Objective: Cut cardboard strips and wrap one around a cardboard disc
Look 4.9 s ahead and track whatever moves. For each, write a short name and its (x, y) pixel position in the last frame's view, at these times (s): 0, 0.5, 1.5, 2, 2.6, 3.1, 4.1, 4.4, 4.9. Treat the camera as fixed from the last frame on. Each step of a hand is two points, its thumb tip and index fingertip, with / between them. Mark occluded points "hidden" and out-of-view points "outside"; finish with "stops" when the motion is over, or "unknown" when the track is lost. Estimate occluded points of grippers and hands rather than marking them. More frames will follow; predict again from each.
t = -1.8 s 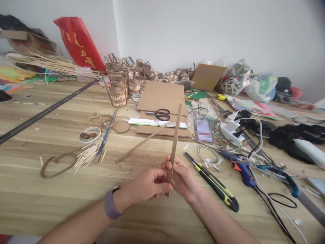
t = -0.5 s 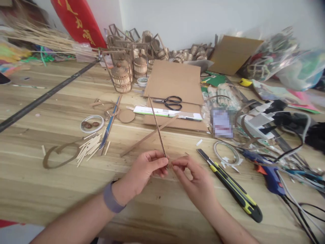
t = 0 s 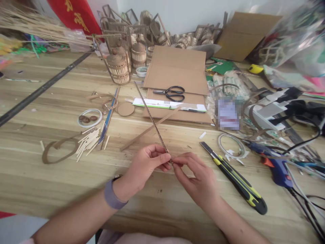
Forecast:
corrugated cardboard strip: (155, 125) (154, 114) (159, 109) (161, 114) (169, 124) (174, 124) (188, 122) (186, 125) (170, 131)
left hand: (174, 156)/(166, 156) (173, 158)/(167, 157) (173, 160)/(169, 159) (173, 159)/(169, 159) (169, 159)/(171, 157) (167, 163)/(169, 167) (167, 165)/(168, 169) (168, 165)/(168, 167) (173, 161)/(170, 166)
right hand: (175, 163)/(171, 164) (176, 163)/(171, 167) (174, 163)/(174, 170) (176, 163)/(175, 170) (179, 160)/(177, 164) (176, 161)/(174, 166) (175, 163)/(173, 170) (176, 163)/(174, 169) (177, 162)/(174, 164)

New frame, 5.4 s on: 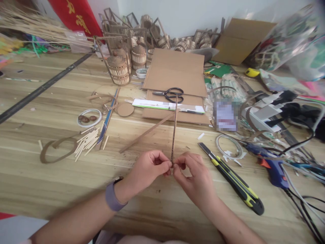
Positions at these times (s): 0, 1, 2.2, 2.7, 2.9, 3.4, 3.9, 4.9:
corrugated cardboard strip: (174, 133) (187, 140) (178, 136) (180, 137) (180, 137) (180, 139) (178, 136) (176, 137)
left hand: (171, 165)/(168, 168) (164, 168)/(164, 173) (168, 170)/(169, 174) (167, 172)/(168, 176) (167, 172)/(168, 176) (167, 173)/(168, 177) (167, 167)/(168, 172) (166, 169)/(167, 172)
right hand: (178, 163)/(177, 170) (174, 165)/(173, 171) (181, 172)/(179, 175) (182, 174)/(181, 178) (181, 174)/(180, 177) (182, 174)/(181, 179) (173, 171)/(175, 172) (177, 165)/(176, 168)

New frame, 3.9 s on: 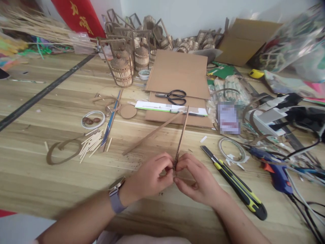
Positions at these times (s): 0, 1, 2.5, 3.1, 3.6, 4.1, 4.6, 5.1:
corrugated cardboard strip: (181, 140) (179, 141) (179, 134) (177, 132) (177, 130) (182, 128) (170, 131) (165, 129)
flat cardboard strip: (154, 132) (154, 132) (154, 132) (154, 132) (154, 132) (154, 132) (153, 140) (142, 148)
left hand: (170, 171)/(171, 176) (169, 173)/(170, 176) (164, 162)/(163, 168) (165, 158)/(163, 162) (165, 153)/(165, 154) (164, 155)/(167, 156) (165, 158)/(170, 160) (166, 159)/(170, 165)
right hand: (176, 175)/(178, 176) (180, 169)/(179, 172) unknown

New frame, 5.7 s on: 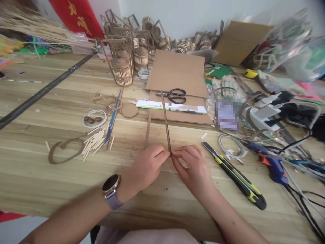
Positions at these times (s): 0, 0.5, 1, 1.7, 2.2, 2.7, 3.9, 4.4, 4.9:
corrugated cardboard strip: (167, 125) (170, 125) (169, 126) (171, 126) (170, 126) (171, 128) (173, 129) (169, 128) (169, 128)
black and yellow utility knife: (236, 176) (236, 176) (236, 176) (236, 176) (236, 176) (230, 172) (189, 174) (186, 174) (186, 173)
left hand: (165, 156)/(168, 160) (161, 155)/(166, 160) (159, 155)/(168, 160) (162, 154)/(166, 156) (162, 154)/(163, 155) (163, 155)/(163, 156) (164, 155)/(167, 157) (166, 156)/(168, 160) (166, 157)/(167, 159)
right hand: (174, 155)/(171, 158) (171, 154)/(170, 158) (173, 156)/(172, 161) (172, 156)/(170, 156) (186, 155)/(183, 149) (215, 163)/(216, 162) (178, 167)/(168, 148) stops

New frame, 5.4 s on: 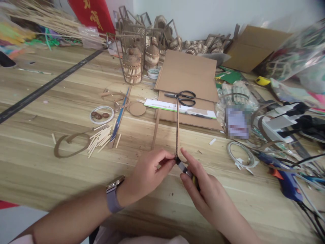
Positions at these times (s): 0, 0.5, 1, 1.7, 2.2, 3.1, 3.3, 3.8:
corrugated cardboard strip: (177, 128) (169, 126) (174, 126) (176, 132) (176, 131) (171, 129) (178, 135) (187, 136)
black and yellow utility knife: (199, 184) (209, 175) (215, 182) stops
left hand: (173, 161)/(176, 164) (167, 156)/(169, 160) (169, 161)/(170, 167) (171, 165)/(171, 171) (170, 162)/(171, 167) (174, 165)/(171, 174) (173, 165)/(175, 171) (174, 162)/(173, 167)
right hand: (186, 174)/(180, 149) (193, 164)/(193, 153) (181, 163)/(180, 161) (181, 162)/(176, 162) (181, 162)/(180, 157) (181, 163)/(180, 168) (183, 164)/(182, 169) (181, 163)/(178, 166)

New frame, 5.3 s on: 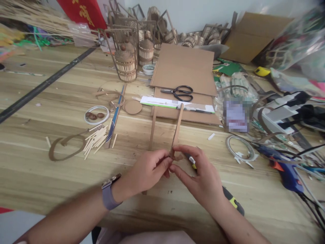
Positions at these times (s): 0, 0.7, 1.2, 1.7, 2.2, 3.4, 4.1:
left hand: (171, 159)/(170, 169) (174, 166)/(171, 178) (178, 169)/(175, 177) (176, 165)/(177, 177) (172, 169)/(172, 181) (173, 165)/(171, 177) (174, 164)/(172, 177)
right hand: (174, 162)/(177, 152) (183, 163)/(182, 166) (182, 165)/(179, 168) (179, 165)/(178, 169) (184, 163)/(181, 168) (186, 161)/(182, 163) (182, 162)/(179, 165)

